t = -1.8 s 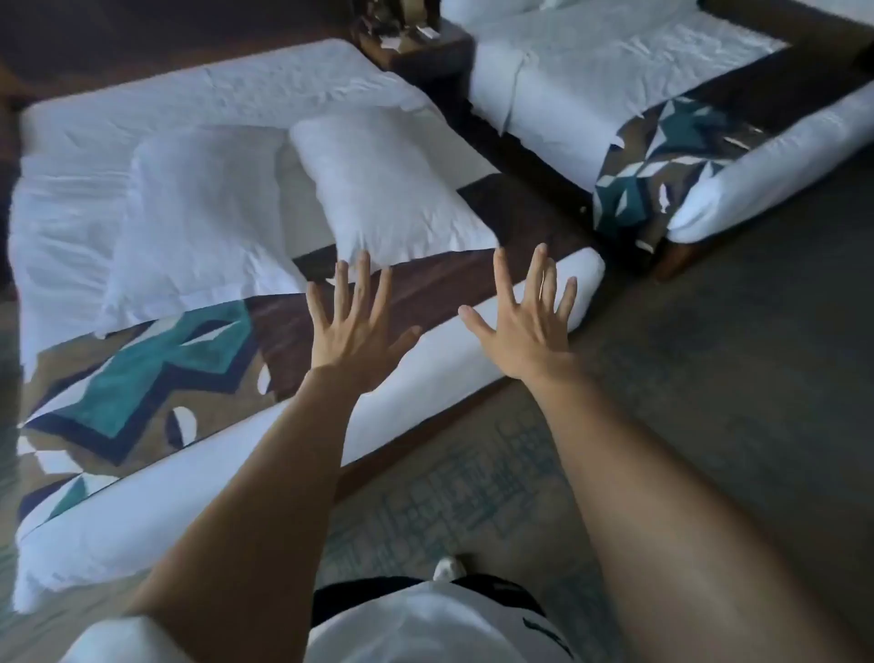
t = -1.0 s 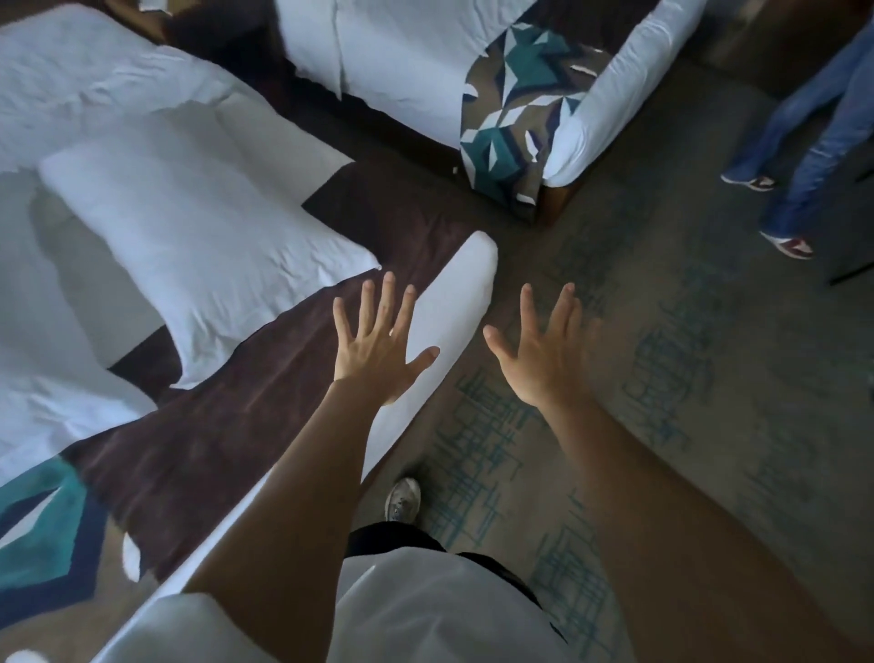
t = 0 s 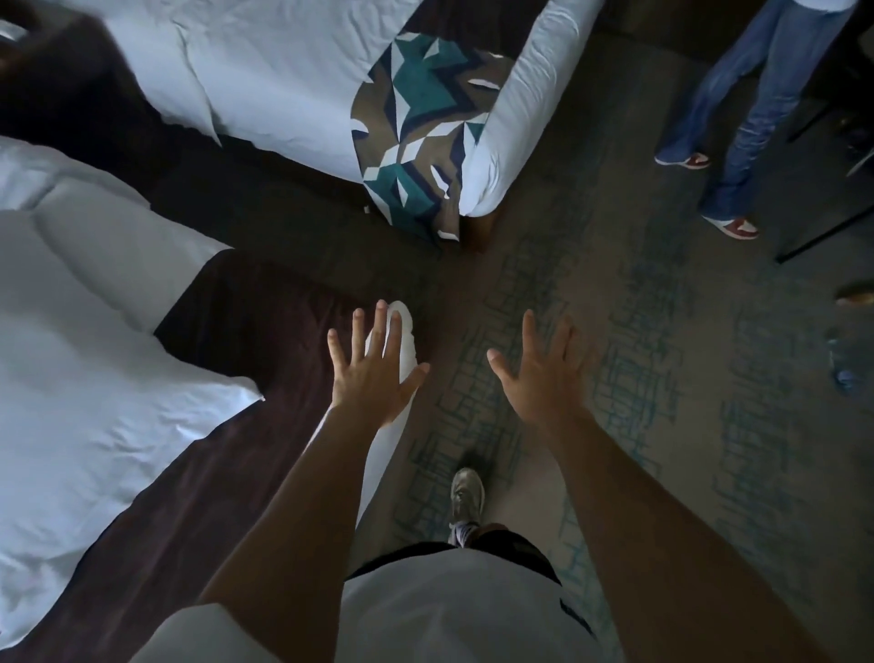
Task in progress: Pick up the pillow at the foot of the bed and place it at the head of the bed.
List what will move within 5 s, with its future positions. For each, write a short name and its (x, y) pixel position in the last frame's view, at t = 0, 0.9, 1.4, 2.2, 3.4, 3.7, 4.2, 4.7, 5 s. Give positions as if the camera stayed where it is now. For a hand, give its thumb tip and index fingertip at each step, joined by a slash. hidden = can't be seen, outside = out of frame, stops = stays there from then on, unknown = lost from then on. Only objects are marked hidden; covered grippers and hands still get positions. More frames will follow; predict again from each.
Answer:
left hand: (426, 365)/(393, 316) (441, 191)/(408, 161) (400, 121)/(364, 101) (345, 70)/(303, 65) (108, 86)/(56, 98) (45, 85)/outside outside outside outside
right hand: (494, 352)/(534, 312) (486, 179)/(510, 156) (428, 101)/(446, 83) (355, 41)/(349, 22) (88, 41)/(57, 27) (22, 61)/outside outside outside outside

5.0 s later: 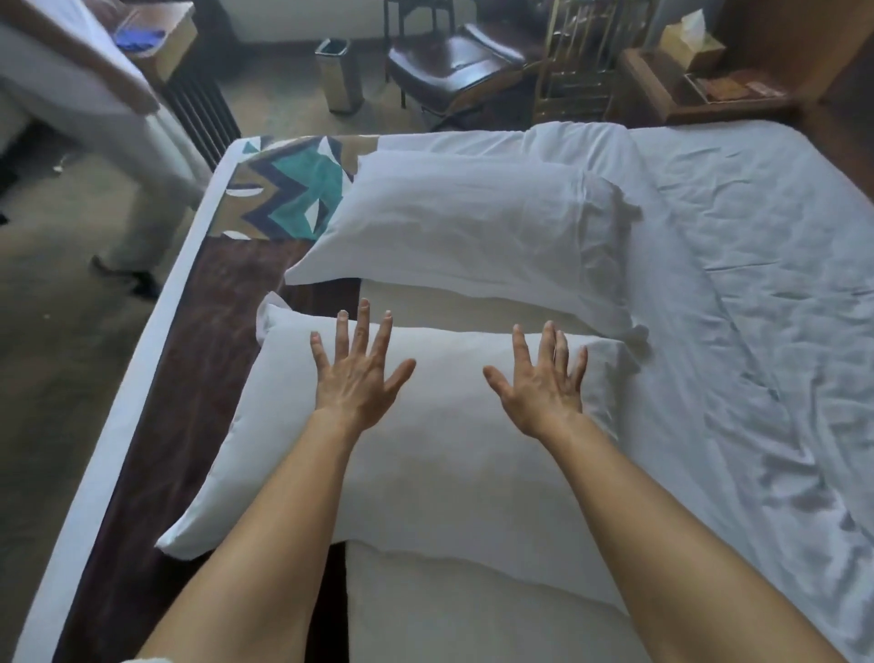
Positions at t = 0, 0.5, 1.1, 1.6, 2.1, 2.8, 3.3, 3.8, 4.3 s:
left hand: (410, 357)/(385, 310) (394, 321)/(383, 307) (392, 341)/(376, 332) (392, 414)/(369, 365) (336, 587)/(289, 493) (223, 594)/(192, 584) (145, 641)/(102, 601) (182, 586)/(183, 561) (199, 556)/(185, 543)
right hand: (491, 365)/(522, 325) (483, 339)/(502, 325) (481, 347)/(496, 336) (492, 426)/(519, 390) (481, 647)/(524, 562) (519, 645)/(570, 657) (546, 639)/outside (552, 634)/outside outside/(268, 567)

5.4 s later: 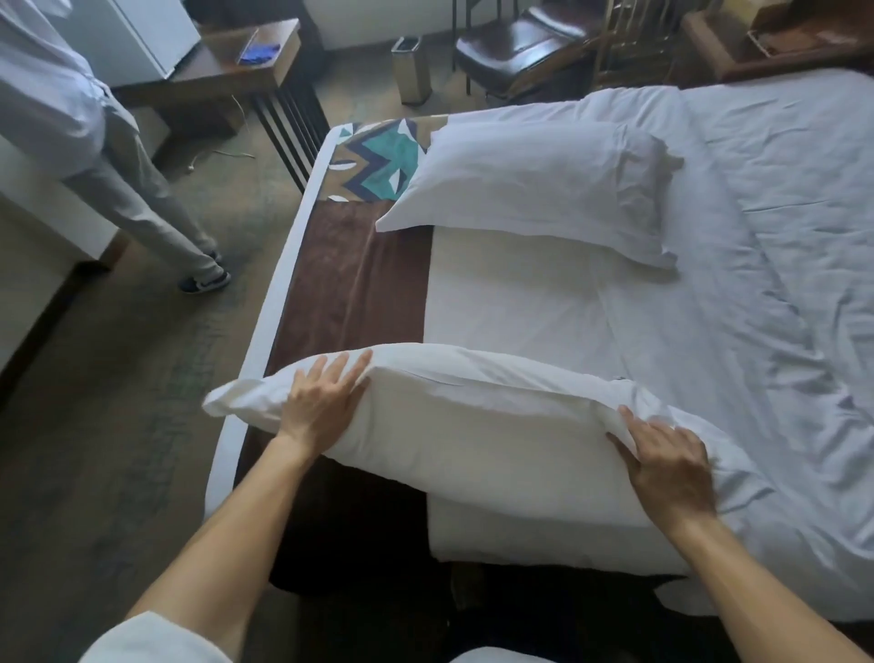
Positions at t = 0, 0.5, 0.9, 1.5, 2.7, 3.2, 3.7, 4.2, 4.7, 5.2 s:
left hand: (363, 379)/(364, 353) (517, 395)/(504, 354) (703, 405)/(692, 361) outside outside outside outside outside outside outside
right hand: (617, 433)/(631, 414) outside outside outside outside outside outside outside outside outside

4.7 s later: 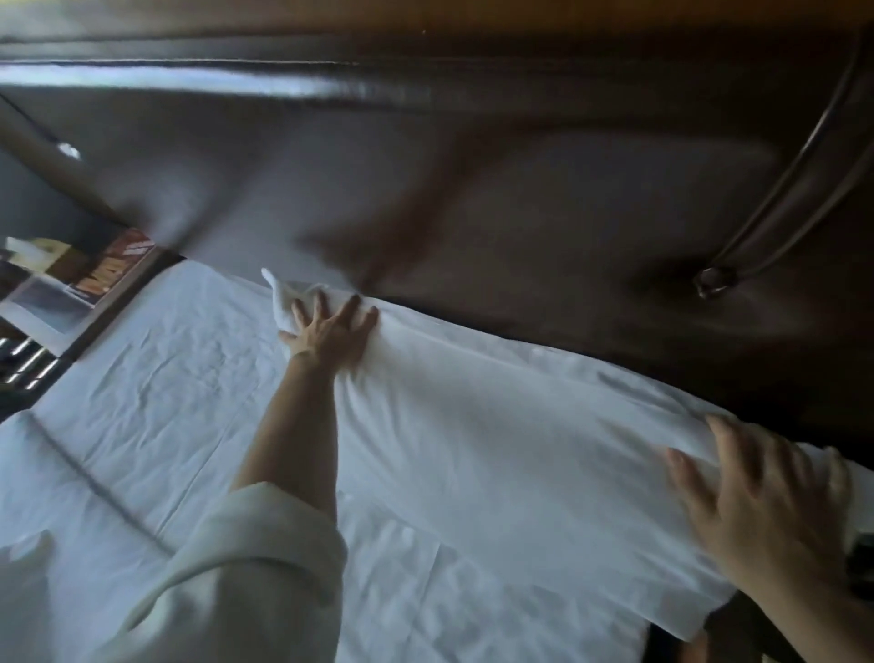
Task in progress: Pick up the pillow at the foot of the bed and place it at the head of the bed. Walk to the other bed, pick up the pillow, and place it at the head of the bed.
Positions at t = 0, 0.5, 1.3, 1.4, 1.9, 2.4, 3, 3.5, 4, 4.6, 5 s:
left hand: (371, 312)/(359, 299) (605, 437)/(600, 383) (667, 468)/(633, 404) (648, 481)/(613, 418) outside outside unknown
right hand: (676, 454)/(725, 429) (623, 438)/(649, 394) (690, 461)/(703, 416) (677, 464)/(689, 406) outside/(527, 606) outside unknown

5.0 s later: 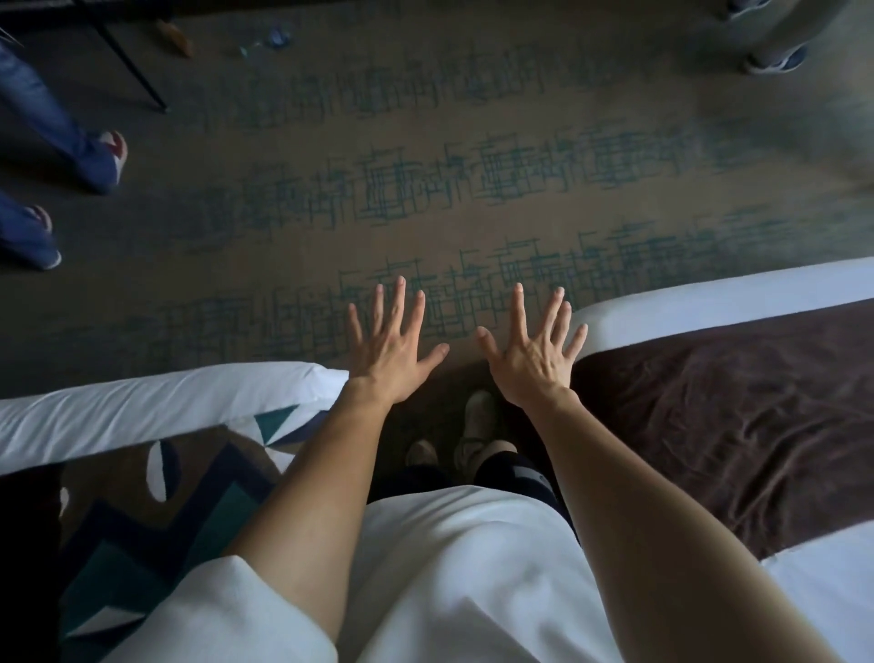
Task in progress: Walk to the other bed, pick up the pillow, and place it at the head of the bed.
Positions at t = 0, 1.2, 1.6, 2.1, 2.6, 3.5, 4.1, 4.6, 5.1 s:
left hand: (444, 343)/(416, 290) (586, 86)/(574, 45) (628, 23)/outside (731, 44)/(748, 14) outside outside outside outside outside
right hand: (482, 328)/(522, 287) (607, 86)/(649, 70) (667, 31)/(715, 31) (768, 58)/(819, 69) outside outside outside outside outside

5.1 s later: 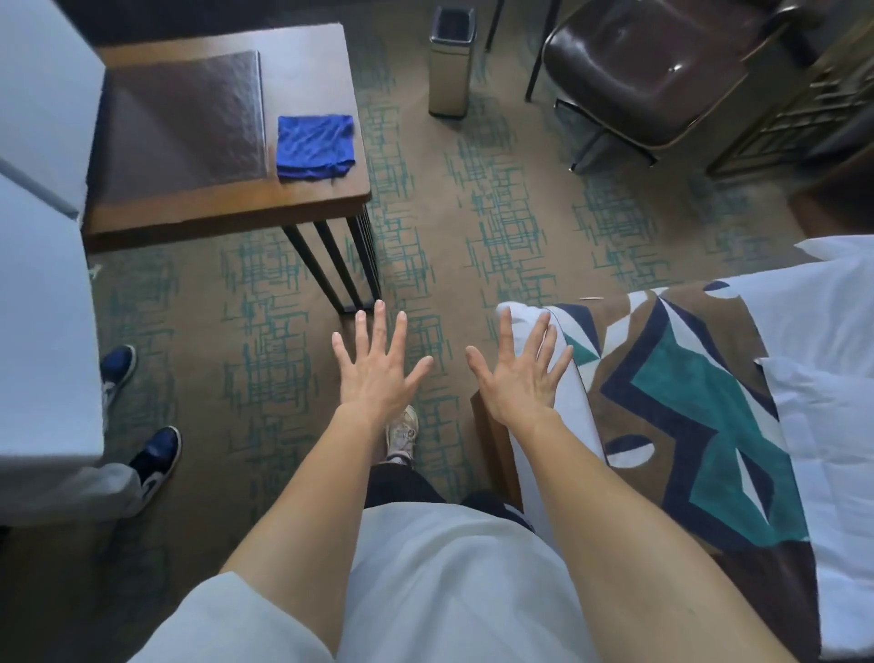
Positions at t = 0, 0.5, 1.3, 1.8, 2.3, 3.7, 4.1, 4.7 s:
left hand: (428, 354)/(397, 310) (419, 233)/(401, 194) (550, 89)/(545, 60) (656, 45)/(670, 21) (748, 58)/(776, 40) outside outside outside
right hand: (474, 346)/(511, 309) (457, 231)/(500, 207) (583, 98)/(626, 89) (687, 56)/(734, 62) (769, 66)/(816, 84) outside outside outside

